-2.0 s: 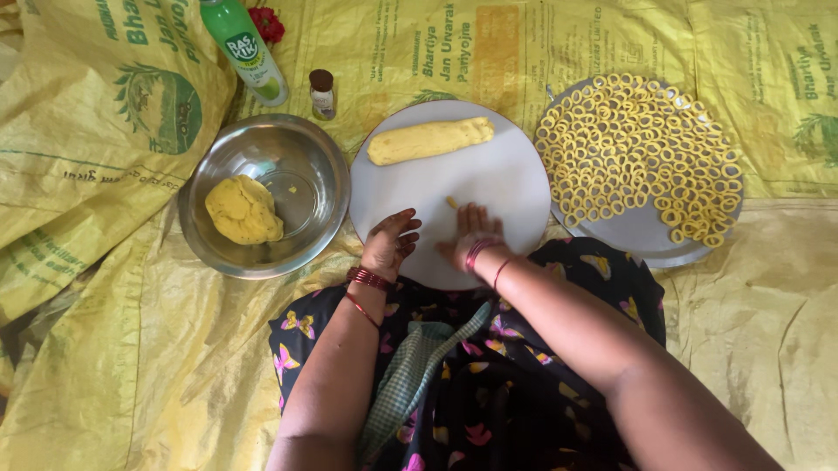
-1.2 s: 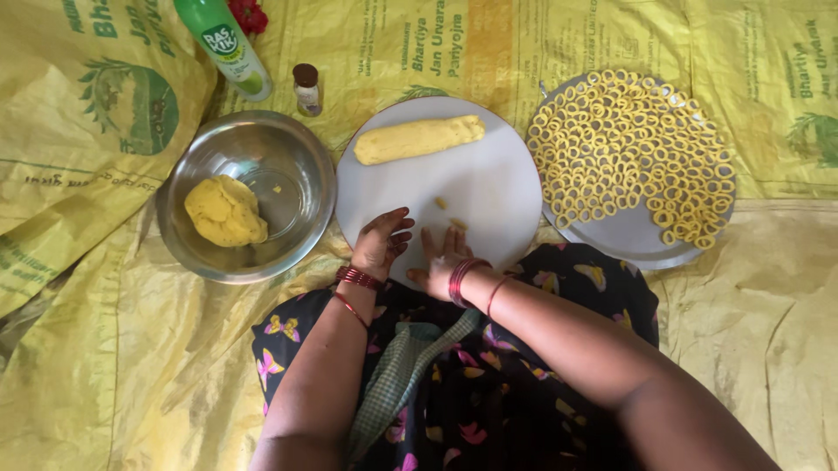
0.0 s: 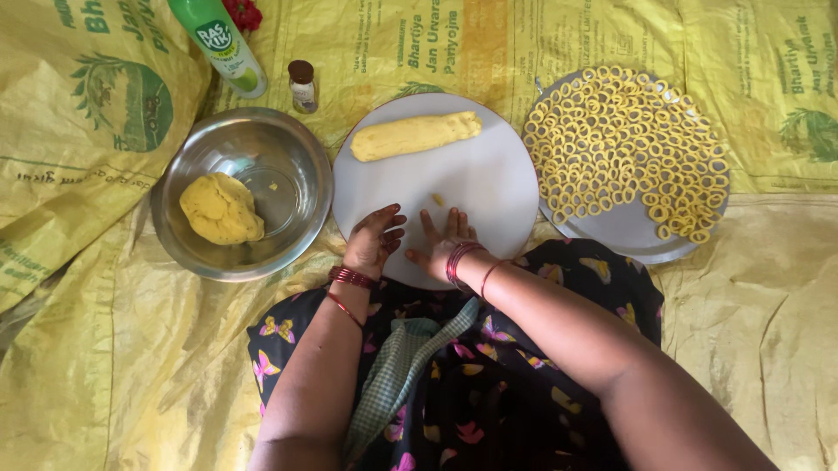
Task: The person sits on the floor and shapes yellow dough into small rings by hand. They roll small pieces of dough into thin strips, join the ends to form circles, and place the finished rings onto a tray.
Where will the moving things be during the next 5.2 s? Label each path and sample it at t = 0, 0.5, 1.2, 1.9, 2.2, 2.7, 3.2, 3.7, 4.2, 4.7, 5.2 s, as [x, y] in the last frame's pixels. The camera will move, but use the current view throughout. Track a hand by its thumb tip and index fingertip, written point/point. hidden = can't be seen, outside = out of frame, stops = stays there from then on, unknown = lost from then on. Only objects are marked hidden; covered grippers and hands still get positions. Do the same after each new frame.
small yellow dough bit: [437, 199] [437, 199] [437, 199] [427, 212] hidden hidden hidden [421, 236] stops
left hand: [391, 211]/[397, 208] [389, 210]/[395, 209] [387, 209]/[396, 207] [391, 209]/[398, 206] [389, 208]/[398, 206] [392, 208]/[399, 206] [393, 209]/[399, 207] [396, 212]/[396, 213] [390, 209]/[390, 217] [400, 220]/[400, 212] [388, 203]/[384, 221]
right hand: [408, 253]/[428, 210] [415, 248]/[436, 204] [410, 254]/[429, 212] [408, 258]/[428, 212] [414, 236]/[437, 194] [408, 245]/[429, 204] [409, 253]/[426, 216] [521, 144]/[453, 168] [535, 139]/[535, 176] [485, 178]/[468, 168] [480, 172]/[473, 175]

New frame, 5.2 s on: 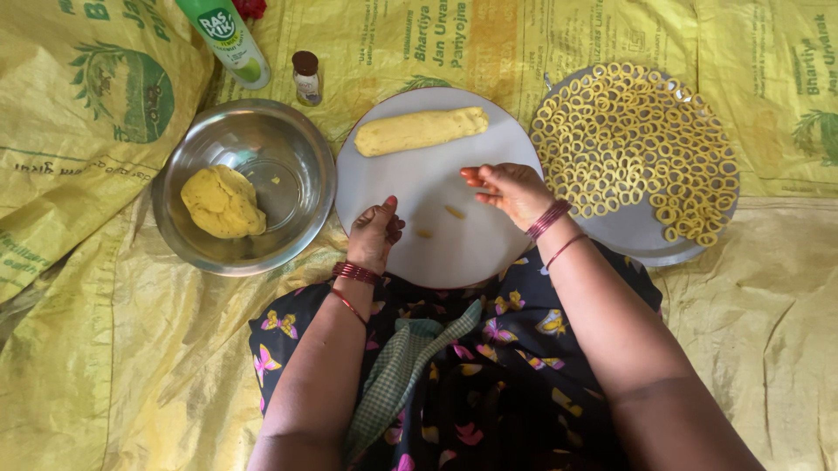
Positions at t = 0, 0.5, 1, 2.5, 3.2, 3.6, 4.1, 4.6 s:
thin yellow dough strip: [454, 211] [454, 211] [455, 207] [481, 205] [480, 195] [480, 188] stops
left hand: [392, 199]/[387, 217] [402, 216]/[389, 195] [398, 210]/[399, 198] [427, 238]/[431, 220] [416, 220]/[424, 215] [410, 226]/[418, 222] [409, 216]/[417, 222] [408, 220]/[420, 223]
right hand: [486, 169]/[478, 172] [478, 182]/[481, 177] [452, 210]/[461, 199] [480, 195]/[471, 194] [462, 202]/[457, 193] [421, 240]/[410, 212] [414, 242]/[405, 207] [415, 239]/[412, 224]

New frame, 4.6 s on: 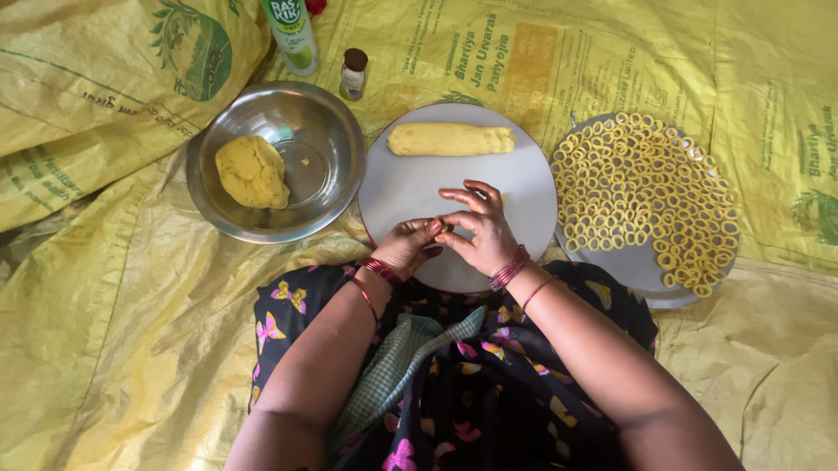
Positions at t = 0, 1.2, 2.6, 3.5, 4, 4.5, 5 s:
left hand: [433, 222]/[443, 228] [428, 218]/[449, 228] [412, 200]/[436, 215] [411, 200]/[434, 213] [419, 189]/[439, 204] stops
right hand: [440, 240]/[440, 225] [446, 237]/[448, 222] [531, 186]/[534, 178] [516, 194]/[517, 194] [526, 164]/[526, 159] [513, 150]/[515, 146] [513, 168]/[522, 134]

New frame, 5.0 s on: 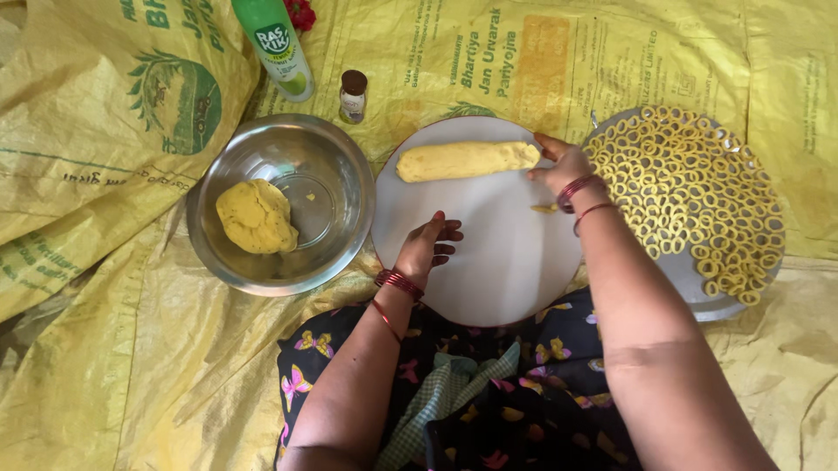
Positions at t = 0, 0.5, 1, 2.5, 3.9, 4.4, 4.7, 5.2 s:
thick yellow dough piece: hidden [533, 162] [546, 152] [489, 237] hidden hidden hidden hidden
left hand: [438, 214]/[459, 227] [433, 217]/[453, 230] [428, 218]/[448, 230] [417, 225]/[429, 239] [412, 226]/[423, 229] stops
right hand: [530, 172]/[536, 134] [538, 159]/[541, 157] [554, 156]/[549, 150] [491, 239]/[492, 228] [452, 295]/[464, 245] [458, 259]/[482, 210] [451, 272]/[475, 226] [443, 286]/[459, 234]

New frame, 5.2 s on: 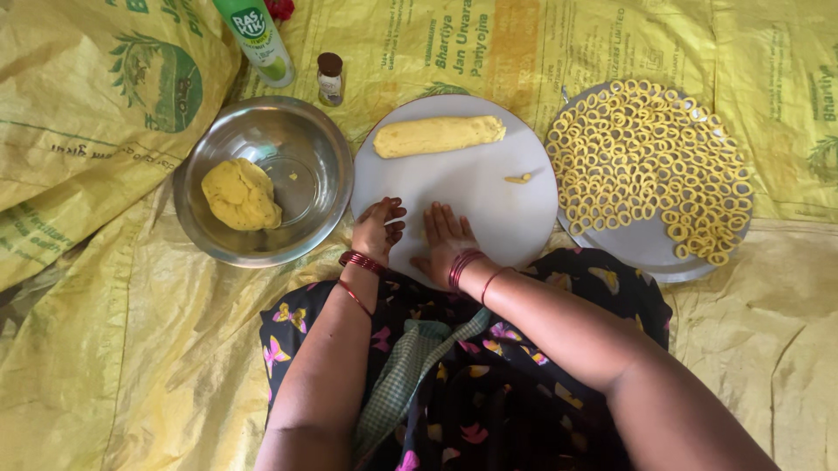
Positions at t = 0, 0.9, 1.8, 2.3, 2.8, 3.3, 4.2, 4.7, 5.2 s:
thick yellow dough piece: hidden hidden hidden hidden [458, 205] [468, 199] [479, 202] [470, 191] [465, 202]
right hand: [415, 257]/[431, 207] [439, 220]/[467, 180] [427, 244]/[444, 199] [473, 208]/[470, 188] [466, 204]/[451, 191] [465, 199]/[464, 189] [477, 188]/[472, 192] [469, 201]/[467, 181] [467, 206]/[467, 201]

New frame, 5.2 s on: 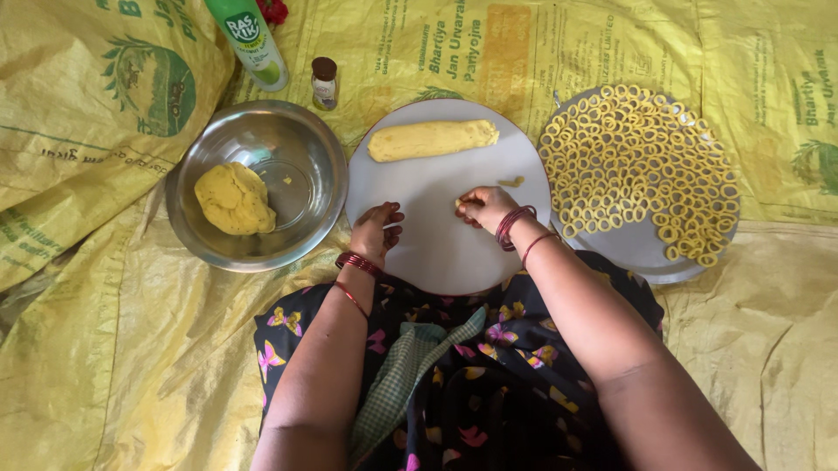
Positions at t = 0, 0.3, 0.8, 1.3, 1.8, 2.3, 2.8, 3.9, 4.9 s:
thick yellow dough piece: [458, 204] [464, 204] [464, 214] hidden hidden hidden [480, 199] [473, 200] [445, 199]
right hand: [460, 209]/[460, 204] [460, 215]/[467, 202] [482, 184]/[485, 186] [415, 257]/[447, 215] [433, 214]/[471, 180] [449, 204]/[488, 171] [455, 207]/[492, 171] [449, 213]/[487, 171] [455, 201]/[444, 195]

